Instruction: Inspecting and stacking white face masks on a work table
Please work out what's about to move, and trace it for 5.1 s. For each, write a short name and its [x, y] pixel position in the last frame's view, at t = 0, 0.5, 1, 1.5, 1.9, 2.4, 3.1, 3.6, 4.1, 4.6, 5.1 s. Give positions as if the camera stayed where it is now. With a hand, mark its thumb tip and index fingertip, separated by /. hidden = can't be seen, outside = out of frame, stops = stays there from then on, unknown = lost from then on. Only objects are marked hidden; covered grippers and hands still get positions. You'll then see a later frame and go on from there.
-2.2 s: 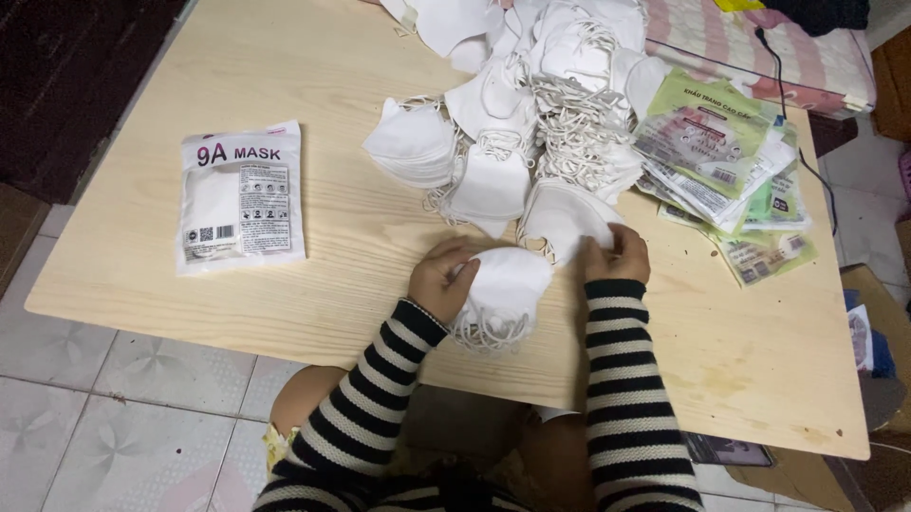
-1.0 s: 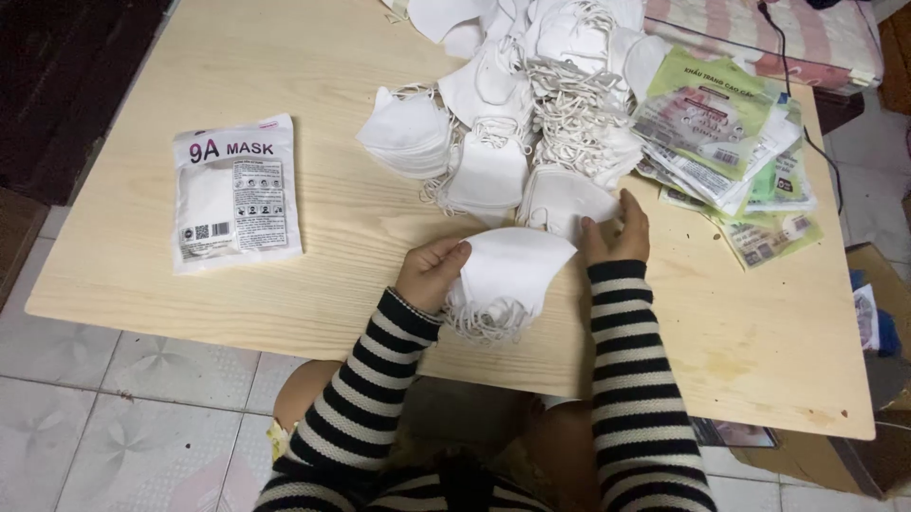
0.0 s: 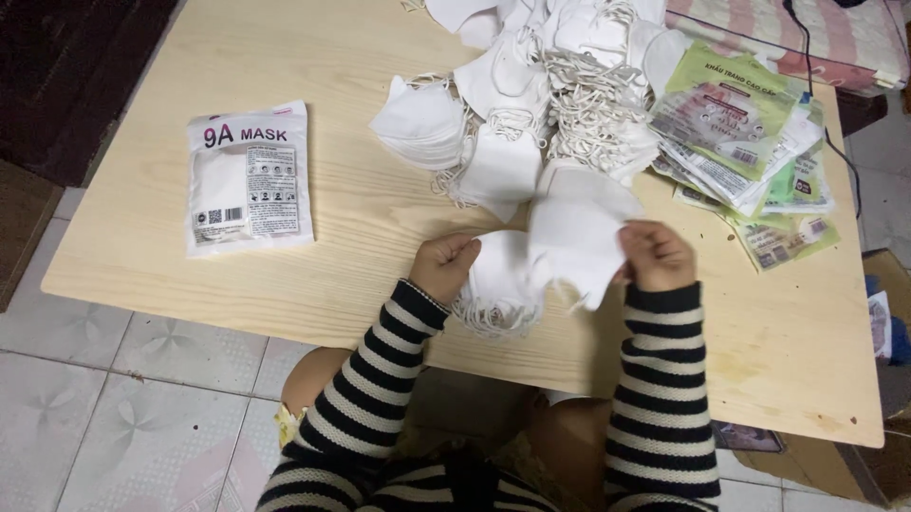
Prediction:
stack of white face masks: [498, 280] [511, 279] [509, 280] [510, 279] [514, 279] [514, 279] [513, 281] [534, 272] [539, 275] [530, 282] [510, 295]
white face mask: [578, 239] [519, 270] hidden hidden hidden hidden hidden hidden hidden hidden hidden
white face mask: hidden [587, 196] [583, 202] [527, 265] hidden hidden hidden hidden hidden hidden hidden
white face mask: hidden hidden hidden [578, 195] [578, 197] [577, 198] [522, 269] hidden hidden hidden hidden
white face mask: hidden hidden hidden hidden hidden hidden [580, 195] [571, 193] [531, 251] [515, 255] hidden
left hand: [478, 240]/[487, 240] [484, 242]/[491, 241] [482, 241]/[489, 239] [474, 229]/[489, 242] [486, 243]/[490, 241] [479, 252]/[484, 221] [493, 246]/[495, 245] [490, 247]/[490, 239] [480, 236]/[485, 233] [473, 234]/[465, 227] [430, 211]/[412, 187]
right hand: [622, 233]/[626, 224] [574, 233]/[584, 229] [625, 211]/[632, 207] [567, 252]/[569, 249] [597, 216]/[627, 195] [621, 208]/[624, 203] [565, 254]/[564, 246] [603, 202]/[619, 187] [576, 234]/[567, 228] [556, 236]/[557, 238] [498, 290]/[510, 254]

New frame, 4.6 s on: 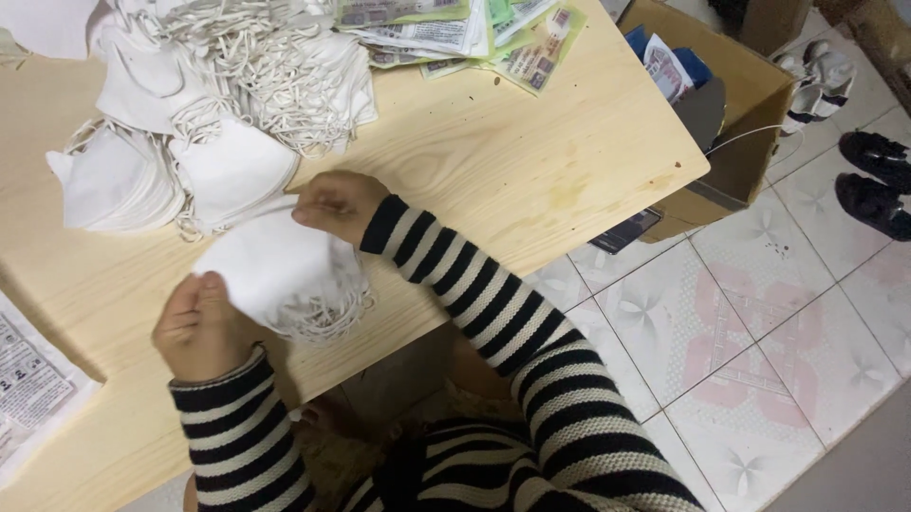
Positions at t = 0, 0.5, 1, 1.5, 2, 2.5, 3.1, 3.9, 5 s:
stack of white face masks: [296, 282] [316, 292] [331, 154] stops
small stack of white face masks: hidden [190, 265] [277, 274] [318, 266] [329, 269] [331, 274] [324, 279] [304, 267] [304, 273]
left hand: [214, 275]/[207, 271] [124, 299]/[96, 283] [208, 280]/[198, 260] [266, 268]/[260, 259] [281, 270]/[277, 264] [281, 265]/[280, 257] [281, 263]/[291, 251] [258, 265]/[269, 256] [256, 263]/[265, 244]
right hand: [296, 216]/[304, 215] [310, 293]/[303, 247] [348, 166]/[358, 91] [357, 155]/[345, 114] [346, 158]/[344, 148] [325, 237]/[324, 223] [311, 244]/[311, 230] [360, 173]/[361, 134] [365, 174]/[367, 145]

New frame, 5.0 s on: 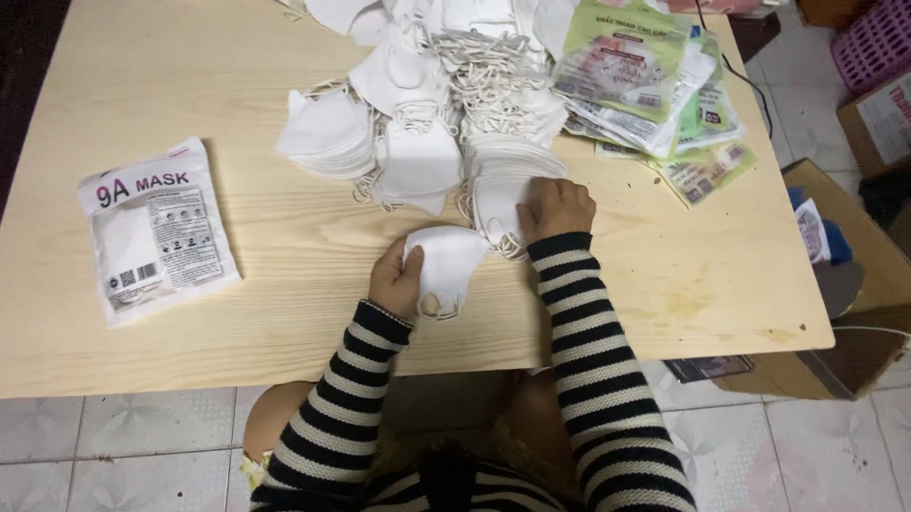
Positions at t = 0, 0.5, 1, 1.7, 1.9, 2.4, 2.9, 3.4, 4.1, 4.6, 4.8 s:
white face mask: [503, 203] [506, 205] [449, 262] hidden hidden hidden hidden hidden hidden hidden hidden
white face mask: hidden hidden hidden [504, 204] [502, 205] [509, 208] [509, 212] [487, 271] [451, 277] hidden hidden
right hand: [524, 209]/[539, 187] [529, 200]/[539, 198] [456, 255]/[466, 235] [525, 207]/[535, 188] [524, 196]/[537, 184] [544, 201]/[547, 189] [544, 199]/[544, 189] [488, 242]/[488, 237] [456, 243]/[457, 234] [511, 209]/[526, 192] [509, 210]/[514, 206]

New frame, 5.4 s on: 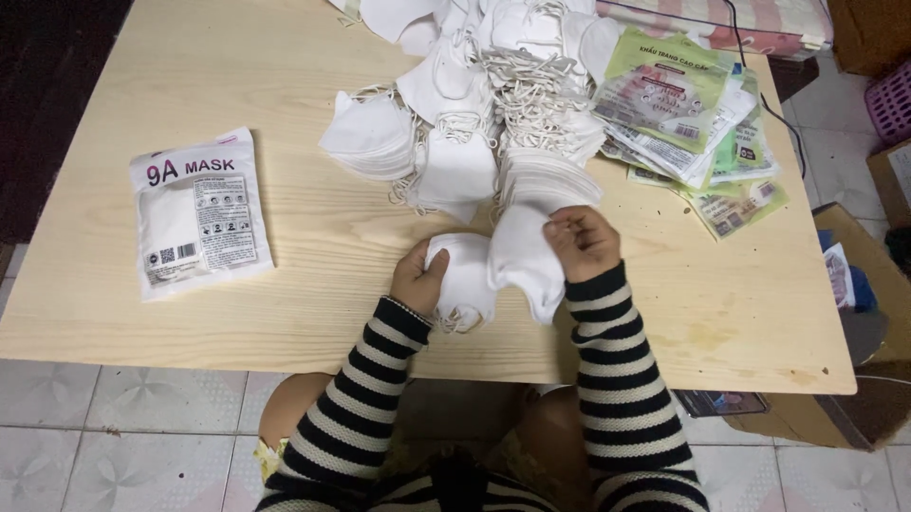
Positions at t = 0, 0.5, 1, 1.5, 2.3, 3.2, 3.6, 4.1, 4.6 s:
white face mask: [525, 259] [476, 280] hidden hidden hidden hidden hidden hidden hidden
white face mask: hidden hidden [543, 222] [549, 222] [476, 267] hidden hidden hidden hidden
white face mask: hidden hidden hidden hidden hidden hidden [536, 215] [538, 216] [481, 273]
left hand: [441, 243]/[450, 236] [452, 248]/[459, 241] [450, 247]/[457, 238] [445, 243]/[452, 237] [436, 235]/[450, 237] [446, 254]/[426, 216] [448, 256]/[464, 252] stops
right hand: [551, 218]/[555, 214] [492, 234]/[496, 226] [576, 229]/[595, 209] [590, 207]/[600, 206] [509, 237]/[516, 232] [511, 234]/[516, 230] [563, 227]/[579, 212] [571, 210]/[579, 209] [506, 252]/[511, 244]

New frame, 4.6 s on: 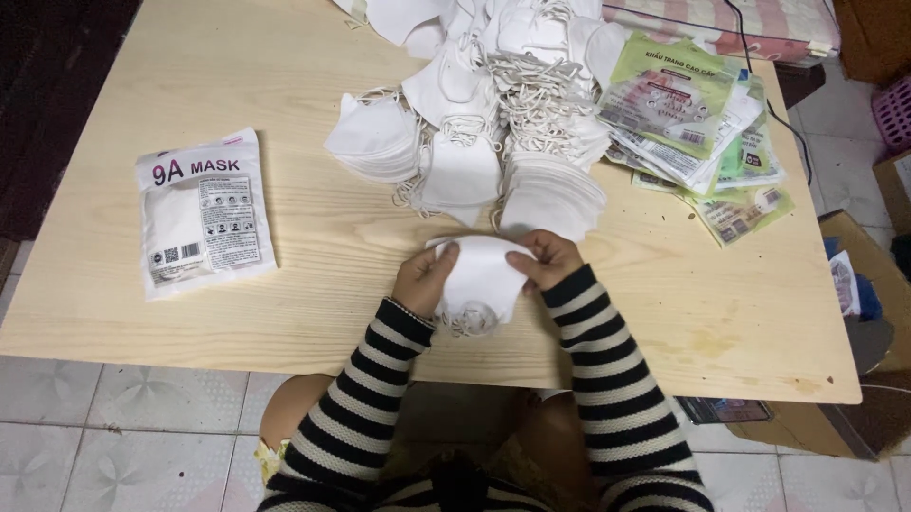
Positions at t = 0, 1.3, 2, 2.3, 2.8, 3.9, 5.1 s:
white face mask: hidden hidden [539, 215] [535, 220] [528, 246] [490, 278] hidden
white face mask: hidden hidden hidden hidden hidden [532, 216] [485, 278]
right hand: [509, 256]/[515, 248] [497, 250]/[505, 249] [561, 224]/[581, 202] [548, 231]/[565, 221] [558, 225]/[562, 218] [532, 241]/[547, 230] [558, 218]/[573, 200]

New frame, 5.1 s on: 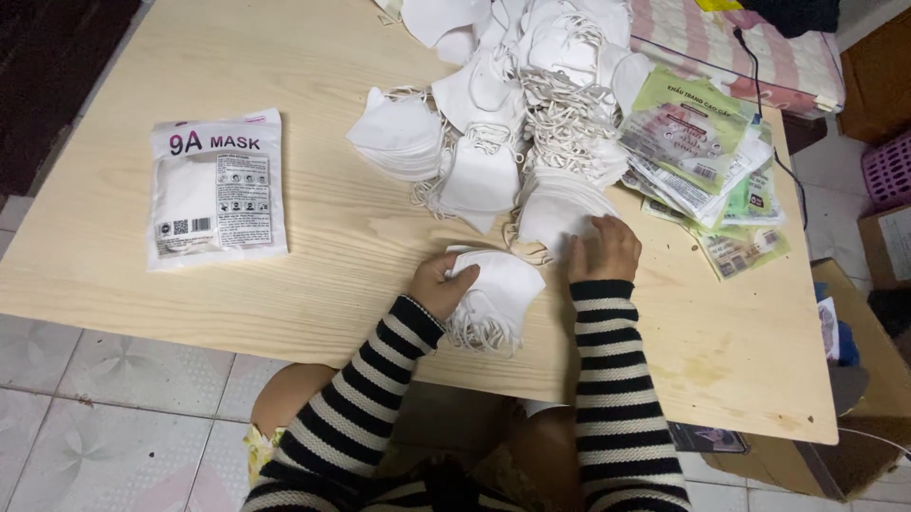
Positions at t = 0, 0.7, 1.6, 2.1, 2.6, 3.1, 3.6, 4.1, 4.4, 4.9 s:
white face mask: [557, 220] [545, 249] [497, 283] hidden hidden hidden hidden hidden hidden hidden
white face mask: hidden hidden [552, 217] [550, 227] [511, 277] [502, 279] hidden hidden hidden hidden
white face mask: hidden hidden hidden hidden hidden hidden [546, 220] [535, 230] [548, 229] [504, 280]
left hand: [482, 264]/[481, 265] [466, 266]/[481, 239] [470, 259]/[473, 251] [475, 257]/[485, 245] [459, 244]/[475, 237] [474, 253]/[486, 240] [476, 254]/[486, 243] [474, 256]/[486, 244] [473, 253]/[486, 240] [455, 250]/[452, 217]
right hand: [576, 235]/[594, 219] [577, 243]/[581, 238] [573, 234]/[584, 225] [579, 241]/[583, 238] [552, 251]/[554, 246] [553, 238]/[564, 231] [557, 248]/[565, 242] [549, 248]/[563, 247] [578, 230]/[586, 226] [532, 259]/[535, 256]

